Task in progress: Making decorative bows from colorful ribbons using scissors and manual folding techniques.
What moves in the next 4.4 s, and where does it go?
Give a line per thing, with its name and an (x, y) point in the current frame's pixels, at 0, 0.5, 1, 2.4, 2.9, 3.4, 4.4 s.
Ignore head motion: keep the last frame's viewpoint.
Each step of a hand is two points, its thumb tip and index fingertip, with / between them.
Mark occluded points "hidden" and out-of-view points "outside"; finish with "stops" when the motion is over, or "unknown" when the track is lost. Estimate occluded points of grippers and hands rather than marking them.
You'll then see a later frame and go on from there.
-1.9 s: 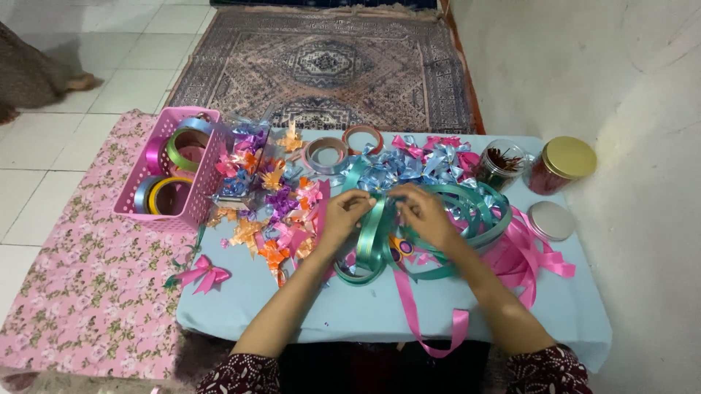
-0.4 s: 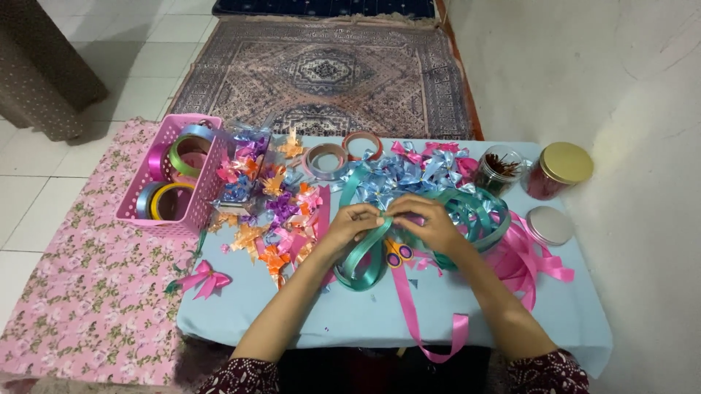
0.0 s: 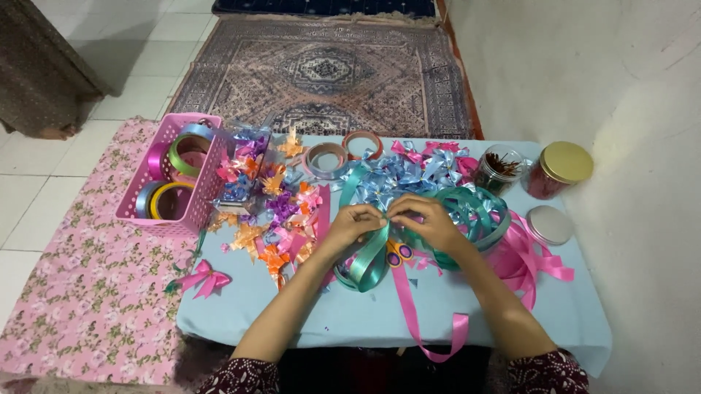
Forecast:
right hand: (393, 219)/(389, 219) (392, 220)/(388, 220) (392, 220)/(388, 218) (394, 217)/(391, 206) (392, 216)/(390, 205) (396, 224)/(394, 215) (405, 254)/(418, 260)

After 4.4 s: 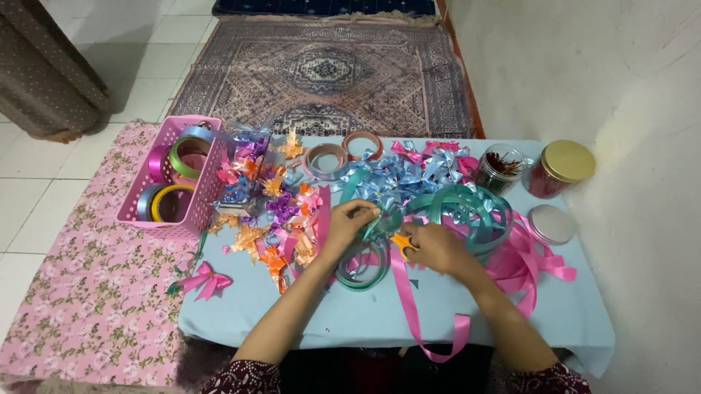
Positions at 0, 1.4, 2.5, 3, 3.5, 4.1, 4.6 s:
orange-handled scissors: (401, 242) (425, 203) (390, 234) stops
right hand: (406, 254)/(419, 259) (421, 211)/(424, 182) (394, 245)/(385, 231) stops

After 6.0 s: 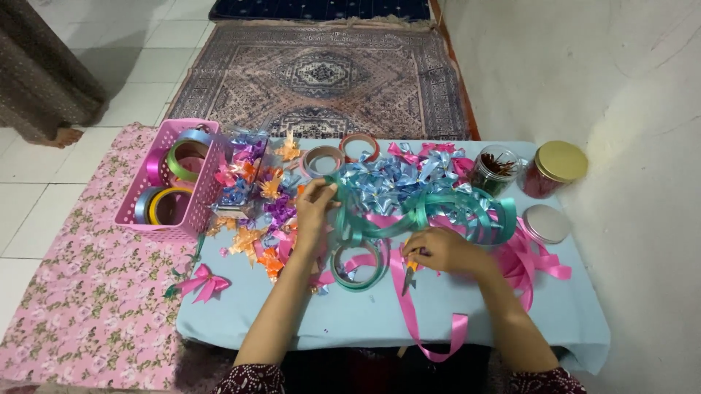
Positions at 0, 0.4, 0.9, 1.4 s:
teal satin ribbon: (345, 213) (354, 214) (379, 220) (379, 199)
left hand: (335, 186)/(333, 181) (352, 192)/(344, 187) (380, 216)/(374, 205) (352, 198)/(353, 191)
right hand: (411, 260)/(407, 257) (400, 245)/(395, 239) (385, 219)/(385, 210) (417, 191)/(419, 189)

